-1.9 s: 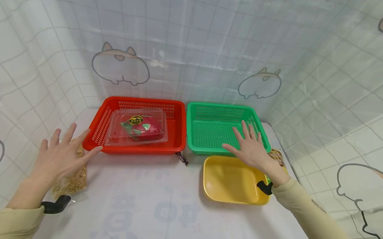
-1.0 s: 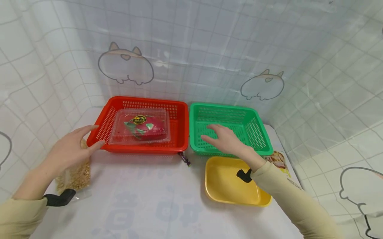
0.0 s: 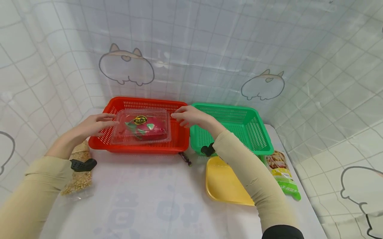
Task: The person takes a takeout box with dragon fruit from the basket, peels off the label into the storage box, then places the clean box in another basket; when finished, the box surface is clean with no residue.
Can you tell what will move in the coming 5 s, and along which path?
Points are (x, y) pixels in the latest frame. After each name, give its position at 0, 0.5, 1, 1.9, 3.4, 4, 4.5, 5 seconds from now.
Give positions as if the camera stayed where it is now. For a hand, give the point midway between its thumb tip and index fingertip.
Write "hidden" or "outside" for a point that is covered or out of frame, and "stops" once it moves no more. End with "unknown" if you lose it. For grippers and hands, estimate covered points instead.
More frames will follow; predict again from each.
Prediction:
clear plastic box with dragon fruit: (142, 127) (142, 127) (141, 127) (144, 128) (147, 122) stops
black and yellow label sticker: (141, 120) (141, 120) (140, 120) (143, 121) (146, 115) (147, 112) stops
left hand: (110, 119) (116, 116) (115, 117) (117, 121) (118, 112) (117, 108) (116, 104) (113, 104)
right hand: (167, 116) (159, 110) (153, 119) (158, 124) (162, 118) (165, 114) stops

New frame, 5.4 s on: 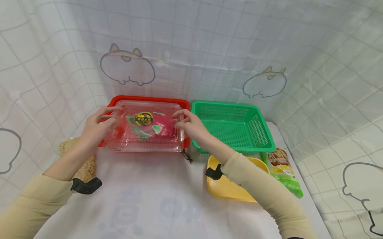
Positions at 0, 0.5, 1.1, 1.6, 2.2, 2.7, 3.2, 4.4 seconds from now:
clear plastic box with dragon fruit: (147, 127) (143, 143) (144, 164) (146, 180) (151, 179) stops
black and yellow label sticker: (144, 119) (141, 136) (142, 157) (145, 174) (150, 172) stops
left hand: (110, 112) (105, 131) (106, 154) (116, 170) (123, 169) stops
right hand: (168, 121) (169, 139) (170, 160) (170, 177) (172, 176) (173, 174) (173, 173) (143, 167)

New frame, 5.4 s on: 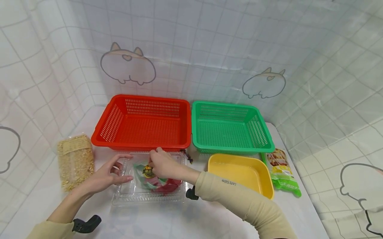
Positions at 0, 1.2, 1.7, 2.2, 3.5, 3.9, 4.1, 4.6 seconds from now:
black and yellow label sticker: (148, 171) (150, 171) (152, 167) (156, 163) (172, 164) (183, 162) (193, 159) (209, 158)
right hand: (144, 168) (146, 166) (149, 161) (149, 161) (167, 160) (180, 161) (188, 159) (204, 160)

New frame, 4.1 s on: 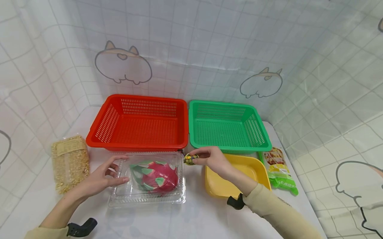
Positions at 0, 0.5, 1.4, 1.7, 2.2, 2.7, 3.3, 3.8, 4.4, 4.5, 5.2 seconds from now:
black and yellow label sticker: (191, 159) (207, 158) (214, 165) (214, 165) (213, 169) stops
right hand: (186, 160) (201, 160) (209, 167) (209, 166) (210, 170) (208, 171) (206, 172) (206, 170) (209, 171) stops

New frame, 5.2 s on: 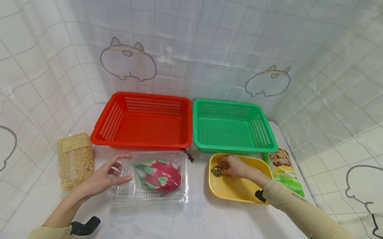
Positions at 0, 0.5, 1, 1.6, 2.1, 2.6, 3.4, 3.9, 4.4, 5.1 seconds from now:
right hand: (215, 172) (218, 174) (220, 174) (220, 174) (208, 165) (186, 163) (171, 168) (171, 168) (172, 169) (174, 172)

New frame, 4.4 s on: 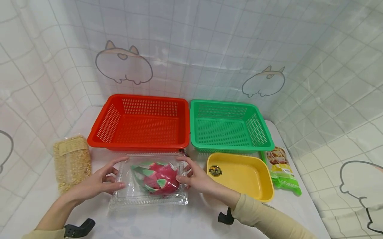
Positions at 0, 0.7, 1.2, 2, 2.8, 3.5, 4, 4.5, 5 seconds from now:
clear plastic box with dragon fruit: (150, 181) (152, 182) (156, 180) (173, 170) (189, 156) (202, 143) (211, 135) (221, 126) (226, 121)
left hand: (118, 172) (120, 175) (124, 172) (141, 162) (158, 145) (172, 132) (183, 121) (193, 111) (200, 107)
right hand: (170, 170) (172, 173) (179, 170) (198, 162) (213, 149) (224, 137) (232, 128) (239, 118) (242, 113)

